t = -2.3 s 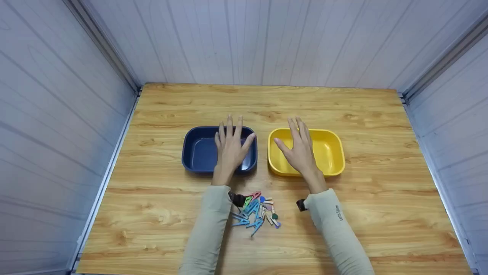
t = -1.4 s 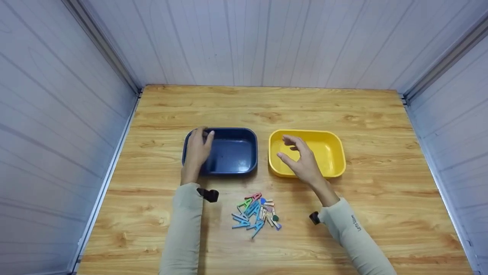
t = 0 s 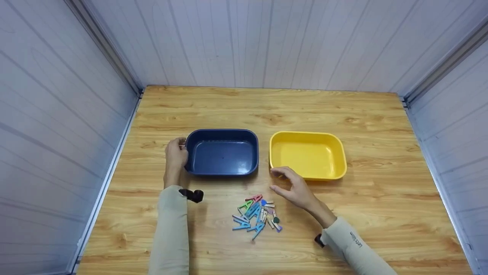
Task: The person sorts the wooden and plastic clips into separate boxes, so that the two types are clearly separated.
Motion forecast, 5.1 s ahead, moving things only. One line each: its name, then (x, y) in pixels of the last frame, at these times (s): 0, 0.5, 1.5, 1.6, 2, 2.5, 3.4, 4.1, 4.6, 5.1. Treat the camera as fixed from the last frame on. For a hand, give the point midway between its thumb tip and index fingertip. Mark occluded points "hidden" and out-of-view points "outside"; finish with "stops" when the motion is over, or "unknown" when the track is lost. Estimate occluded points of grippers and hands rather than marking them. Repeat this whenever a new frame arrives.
wooden clip with blue decoration: (266, 202) (266, 202) (266, 202) (266, 202) (265, 202) (265, 201) (262, 190) (256, 169) (253, 162) (251, 158)
right hand: (269, 177) (263, 191) (260, 198) (260, 199) (260, 198) (261, 198) (258, 187) (254, 166) (250, 158) (247, 154)

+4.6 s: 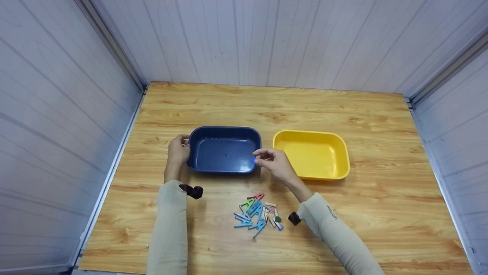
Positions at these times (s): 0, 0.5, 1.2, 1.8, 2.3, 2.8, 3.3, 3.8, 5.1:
wooden clip with blue decoration: (256, 160) (254, 156) (246, 150) (243, 145) (239, 143) (234, 157) stops
right hand: (253, 156) (250, 152) (242, 146) (241, 142) (238, 140) (236, 139) (239, 140) (244, 142) (255, 163)

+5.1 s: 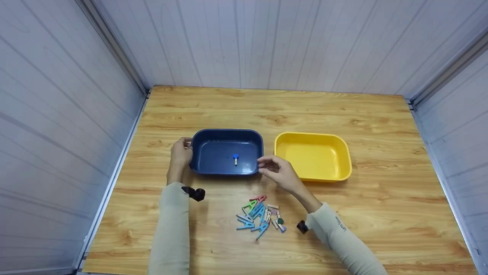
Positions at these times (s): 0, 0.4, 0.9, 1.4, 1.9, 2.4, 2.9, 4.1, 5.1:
wooden clip with orange decoration: (273, 206) (273, 206) (273, 206) (273, 206) (273, 206) (273, 206) (271, 205) (272, 200) (271, 188)
right hand: (257, 165) (264, 170) (268, 178) (269, 189) (269, 194) (268, 200) (267, 203) (270, 197) (269, 185)

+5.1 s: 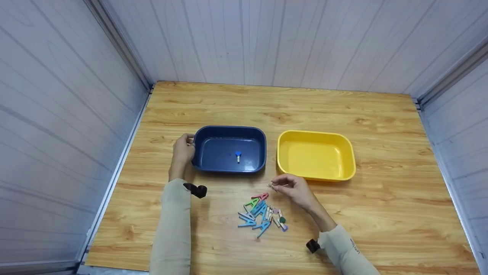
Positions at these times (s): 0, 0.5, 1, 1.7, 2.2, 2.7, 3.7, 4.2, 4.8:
wooden clip with orange decoration: (273, 186) (270, 181) (262, 174) (254, 162) (246, 155) (244, 153) (243, 149) (245, 161) (245, 161)
right hand: (272, 183) (269, 178) (262, 170) (254, 158) (246, 151) (243, 150) (241, 146) stops

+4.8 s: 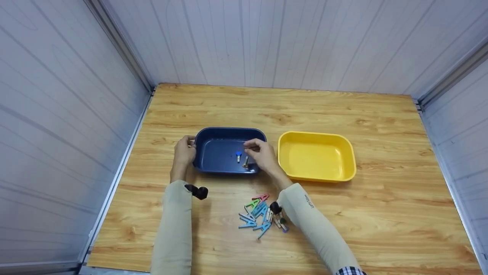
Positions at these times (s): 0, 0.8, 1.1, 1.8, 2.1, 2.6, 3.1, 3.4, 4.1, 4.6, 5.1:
right hand: (242, 147) (250, 151) (254, 154) (265, 169) (268, 174) (272, 180) (271, 190) (269, 195) (266, 205) (268, 206) (271, 207)

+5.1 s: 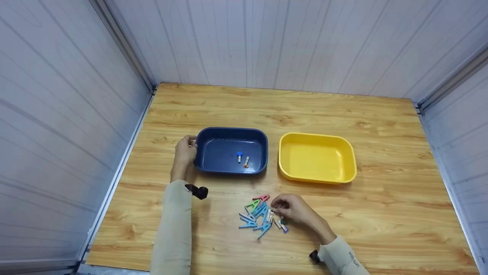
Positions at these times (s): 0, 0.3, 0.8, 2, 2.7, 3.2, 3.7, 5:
wooden clip with pink decoration: (274, 210) (274, 208) (274, 200) (265, 180) (258, 166) (253, 158) (250, 155) (243, 159)
right hand: (271, 207) (271, 204) (272, 196) (263, 177) (257, 162) (251, 154) (248, 152) (243, 146)

